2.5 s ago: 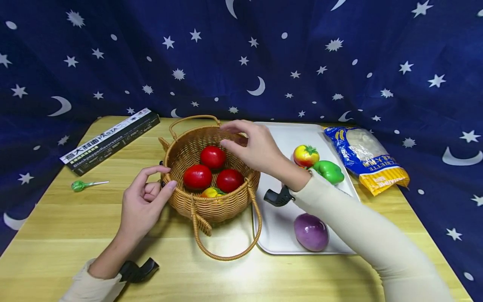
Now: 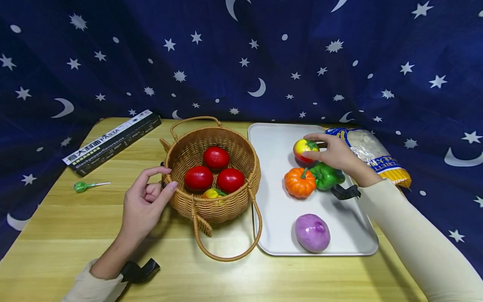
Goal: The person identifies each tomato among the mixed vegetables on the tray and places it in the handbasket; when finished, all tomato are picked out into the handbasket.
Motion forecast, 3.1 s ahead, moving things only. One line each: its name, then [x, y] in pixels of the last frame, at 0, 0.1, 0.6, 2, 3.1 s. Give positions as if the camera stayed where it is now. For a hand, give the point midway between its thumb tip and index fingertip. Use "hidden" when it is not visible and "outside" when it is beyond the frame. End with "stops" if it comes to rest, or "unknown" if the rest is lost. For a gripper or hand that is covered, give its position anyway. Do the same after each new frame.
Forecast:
red and yellow tomato: [306, 151] [305, 149] [292, 140] [240, 141] [214, 160]
right hand: [310, 146] [309, 144] [298, 134] [247, 134] [213, 159]

